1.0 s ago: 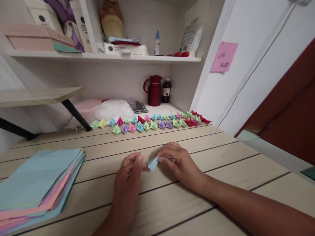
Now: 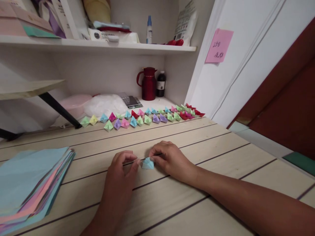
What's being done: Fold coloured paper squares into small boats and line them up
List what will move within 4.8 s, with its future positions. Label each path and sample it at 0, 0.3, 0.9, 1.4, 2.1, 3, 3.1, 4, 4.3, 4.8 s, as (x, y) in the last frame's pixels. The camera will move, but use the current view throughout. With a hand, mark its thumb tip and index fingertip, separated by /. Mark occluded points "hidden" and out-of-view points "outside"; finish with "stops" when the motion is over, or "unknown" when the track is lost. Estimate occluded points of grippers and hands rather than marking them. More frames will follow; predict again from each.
light blue paper boat: (148, 164) (146, 166) (145, 170) (145, 171) (147, 168) (147, 165) (147, 166) (147, 167) (147, 166) (145, 165)
left hand: (137, 160)/(137, 161) (143, 161)/(141, 159) (140, 164)/(144, 166) (140, 166)/(145, 168) (142, 170)/(144, 169) stops
right hand: (153, 158)/(151, 161) (150, 161)/(149, 163) (148, 166)/(143, 160) (149, 169)/(148, 166) (153, 169)/(143, 166) (158, 161)/(146, 155) (158, 160)/(147, 157) (156, 162)/(149, 167) (157, 164)/(148, 170) (147, 169)/(148, 171)

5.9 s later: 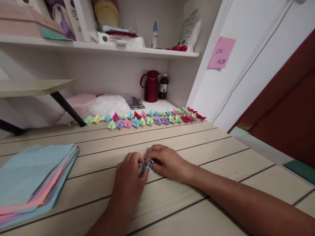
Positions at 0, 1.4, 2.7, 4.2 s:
light blue paper boat: (148, 166) (151, 166) (152, 168) (153, 161)
left hand: (143, 170)/(144, 166) (144, 173)/(148, 166) (144, 173)/(147, 172) (147, 168)/(148, 169)
right hand: (153, 165)/(146, 165) (152, 165)/(149, 164) (154, 167)/(149, 167) (152, 160)/(154, 162)

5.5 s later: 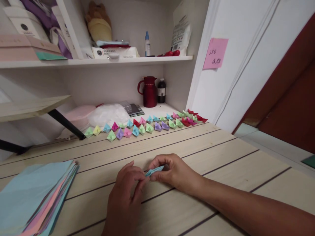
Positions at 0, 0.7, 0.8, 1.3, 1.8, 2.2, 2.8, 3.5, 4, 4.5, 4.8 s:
light blue paper boat: (154, 171) (153, 170) (153, 168) (152, 171) (149, 171) (150, 173) (145, 168) (149, 175) (146, 164) (143, 174) (145, 174)
left hand: (144, 178)/(145, 182) (145, 175)/(145, 179) (144, 174)/(143, 180) (147, 177)/(148, 176) (147, 172)/(146, 179) (148, 174)/(147, 180) (144, 170)/(145, 171) (146, 177)/(150, 182) (146, 172)/(140, 166) (147, 174)/(143, 186) (140, 168)/(143, 193)
right hand: (150, 180)/(150, 174) (151, 173)/(151, 170) (151, 172)/(150, 163) (153, 173)/(147, 168) (150, 169)/(149, 157) (151, 169)/(152, 174) (145, 181)/(146, 177) (152, 176)/(151, 177) (151, 163)/(154, 165) (147, 171)/(151, 174) (150, 172)/(151, 174)

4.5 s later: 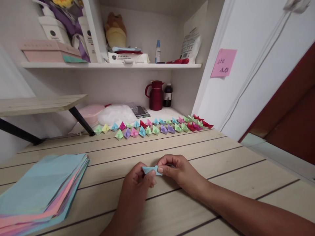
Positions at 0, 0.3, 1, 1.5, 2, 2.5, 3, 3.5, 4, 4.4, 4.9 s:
light blue paper boat: (152, 170) (153, 171) (155, 169) (154, 168) (154, 169) (156, 170) (158, 168) (159, 171) (158, 172) stops
left hand: (156, 170)/(152, 182) (150, 164)/(152, 188) (149, 171)/(147, 165) (147, 175)/(151, 171) (146, 177)/(150, 178) (149, 176)/(151, 182) (151, 176)/(153, 183) (155, 176)/(154, 181) (154, 176)/(153, 181) (151, 181)/(153, 175) (136, 165)/(140, 158)
right hand: (157, 168)/(159, 172) (158, 170)/(159, 171) (161, 170)/(159, 169) (165, 168)/(162, 167) (165, 163)/(160, 164) (164, 166)/(161, 169) (163, 171)/(156, 165) (161, 167)/(159, 170) (160, 167)/(157, 169) (166, 160)/(162, 157) (165, 169)/(163, 159)

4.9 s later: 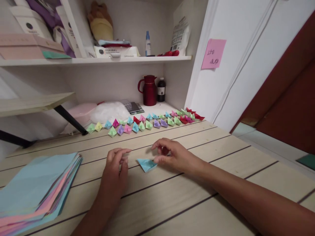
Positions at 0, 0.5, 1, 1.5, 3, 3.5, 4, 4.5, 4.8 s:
light blue paper boat: (147, 165) (147, 165) (148, 166) (148, 165) (142, 167) (144, 166) (143, 166) (140, 161) (108, 149)
left hand: (127, 160)/(131, 153) (138, 174)/(146, 165) (139, 173)/(146, 170) (135, 168)/(142, 166) (122, 172)/(127, 172) (133, 179)/(142, 173) (135, 177)/(139, 174) (130, 170)/(132, 172) (109, 158)/(110, 160)
right hand: (155, 162)/(153, 152) (160, 164)/(155, 160) (157, 164)/(155, 165) (160, 163)/(154, 160) (148, 172)/(146, 163) (156, 150)/(155, 152) (154, 156)/(152, 158) (153, 158)/(150, 161) (151, 160)/(149, 163)

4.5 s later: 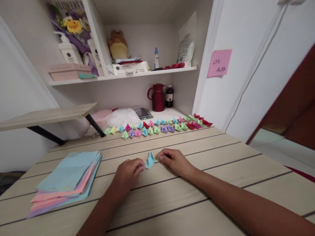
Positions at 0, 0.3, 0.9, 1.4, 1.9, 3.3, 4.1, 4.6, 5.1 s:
light blue paper boat: (150, 161) (124, 149) (117, 136) (116, 134) (118, 135) (118, 136) (115, 139) stops
left hand: (141, 167)/(143, 169) (125, 156)/(125, 158) (116, 141)/(115, 138) (114, 139)/(113, 139) (113, 139)/(115, 141) (114, 136)/(115, 137) (77, 172)/(78, 170) (89, 173)/(84, 167) (86, 169)/(81, 171)

